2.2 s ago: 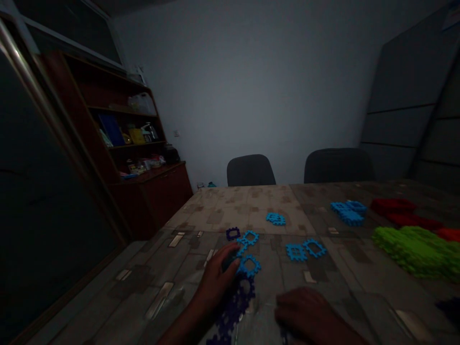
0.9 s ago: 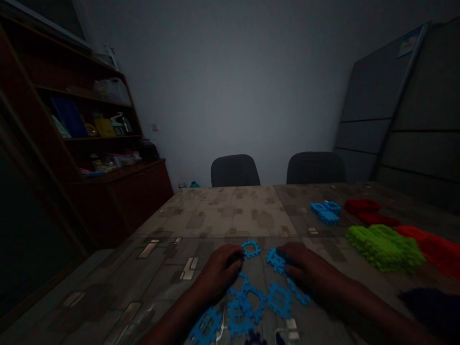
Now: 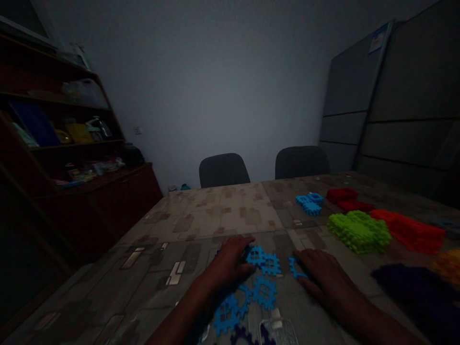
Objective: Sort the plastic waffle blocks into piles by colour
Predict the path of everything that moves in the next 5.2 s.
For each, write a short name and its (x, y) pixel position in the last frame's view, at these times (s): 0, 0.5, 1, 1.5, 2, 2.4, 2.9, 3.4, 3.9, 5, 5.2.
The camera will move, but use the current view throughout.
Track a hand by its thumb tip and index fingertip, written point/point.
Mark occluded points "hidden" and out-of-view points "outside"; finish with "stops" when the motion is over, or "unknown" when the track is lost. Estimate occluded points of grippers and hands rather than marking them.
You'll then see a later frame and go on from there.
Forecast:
light blue window-pattern waffle block: (255, 255) (233, 244) (244, 290) outside outside outside outside hidden hidden hidden hidden
light blue window-pattern waffle block: (264, 291) (264, 291) (264, 291) (264, 291) (257, 277) (261, 282) (282, 299) outside outside hidden hidden
light blue round-hole waffle block: (297, 268) (303, 263) (303, 263) (303, 263) (303, 263) (303, 263) (303, 263) (303, 263) hidden (297, 256) (299, 262)
light blue round-hole waffle block: (241, 298) (241, 298) (241, 298) (241, 298) (241, 298) (241, 298) (241, 298) (241, 298) (241, 298) (241, 298) (242, 265)
light blue window-pattern waffle block: (227, 314) (227, 314) (227, 314) (227, 314) (227, 314) (207, 286) (210, 283) stops
left hand: (249, 269)/(254, 241) (227, 254)/(230, 232) (236, 307)/(249, 269) outside (267, 342)/(276, 321) (252, 319)/(255, 323) outside (239, 303)/(240, 302) outside/(294, 333) (223, 271)/(230, 259) (236, 283)/(240, 264)

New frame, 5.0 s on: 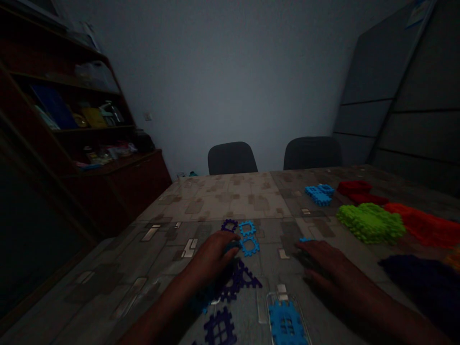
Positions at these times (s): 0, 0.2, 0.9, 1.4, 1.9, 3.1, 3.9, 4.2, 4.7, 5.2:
light blue round-hole waffle block: (305, 241) (305, 248) (306, 268) (308, 274) (300, 271) (310, 283) (310, 283) (310, 283) (310, 283) hidden
light blue round-hole waffle block: (249, 245) (251, 246) (264, 243) (298, 256) (294, 264) (304, 276) (304, 276) (304, 276) hidden hidden
light blue round-hole waffle block: (247, 228) (247, 228) (247, 228) (247, 228) (247, 228) (247, 228) (254, 229) (256, 228) (293, 257) (310, 277)
light blue round-hole waffle block: (231, 245) (231, 245) (231, 245) (231, 245) (231, 245) (231, 245) (231, 245) (231, 239) (232, 241) (243, 246)
left hand: (233, 249)/(239, 240) (244, 261)/(248, 245) (259, 241)/(266, 235) (289, 253)/(294, 241) (260, 270)/(264, 259) (214, 231)/(218, 229) (219, 245)/(225, 238) (234, 246)/(227, 230) (229, 249)/(227, 226) (238, 257)/(238, 228)
right hand: (309, 275)/(295, 251) (312, 260)/(300, 240) (314, 283)/(297, 243) (329, 285)/(301, 241) (315, 288)/(286, 247) (299, 266)/(275, 238) (250, 234)/(247, 221) (254, 232)/(252, 219) (309, 272)/(278, 225) (328, 292)/(289, 244)

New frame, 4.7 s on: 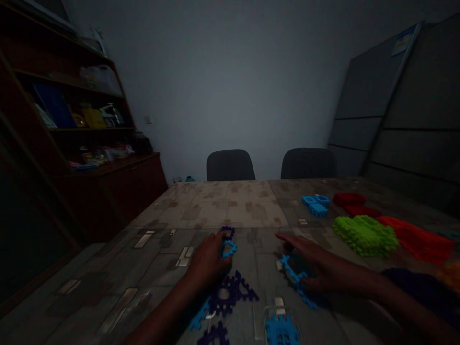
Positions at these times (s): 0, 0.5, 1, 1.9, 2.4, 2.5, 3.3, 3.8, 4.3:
light blue round-hole waffle block: (290, 268) (308, 290) (309, 297) hidden hidden hidden hidden hidden hidden
light blue round-hole waffle block: (229, 249) (240, 256) (277, 282) (311, 288) (310, 290) (310, 290) (309, 291) (312, 290) (316, 292)
light blue window-pattern waffle block: (219, 267) (219, 267) (219, 267) (219, 267) (219, 269) (219, 269) (218, 269) (209, 253) (235, 262)
left hand: (225, 258)/(224, 234) (234, 267)/(236, 237) (269, 306)/(276, 258) (203, 231)/(206, 215) (199, 281)/(223, 256) (199, 281)/(224, 257) (199, 282)/(224, 258) (205, 262)/(215, 237) (226, 276)/(239, 238)
right hand: (306, 284)/(276, 235) (326, 306)/(287, 254) (289, 278)/(278, 248) (331, 289)/(330, 281) (327, 310)/(293, 260) (329, 313)/(290, 261) (332, 316)/(288, 266) (327, 317)/(293, 260) (333, 320)/(295, 260)

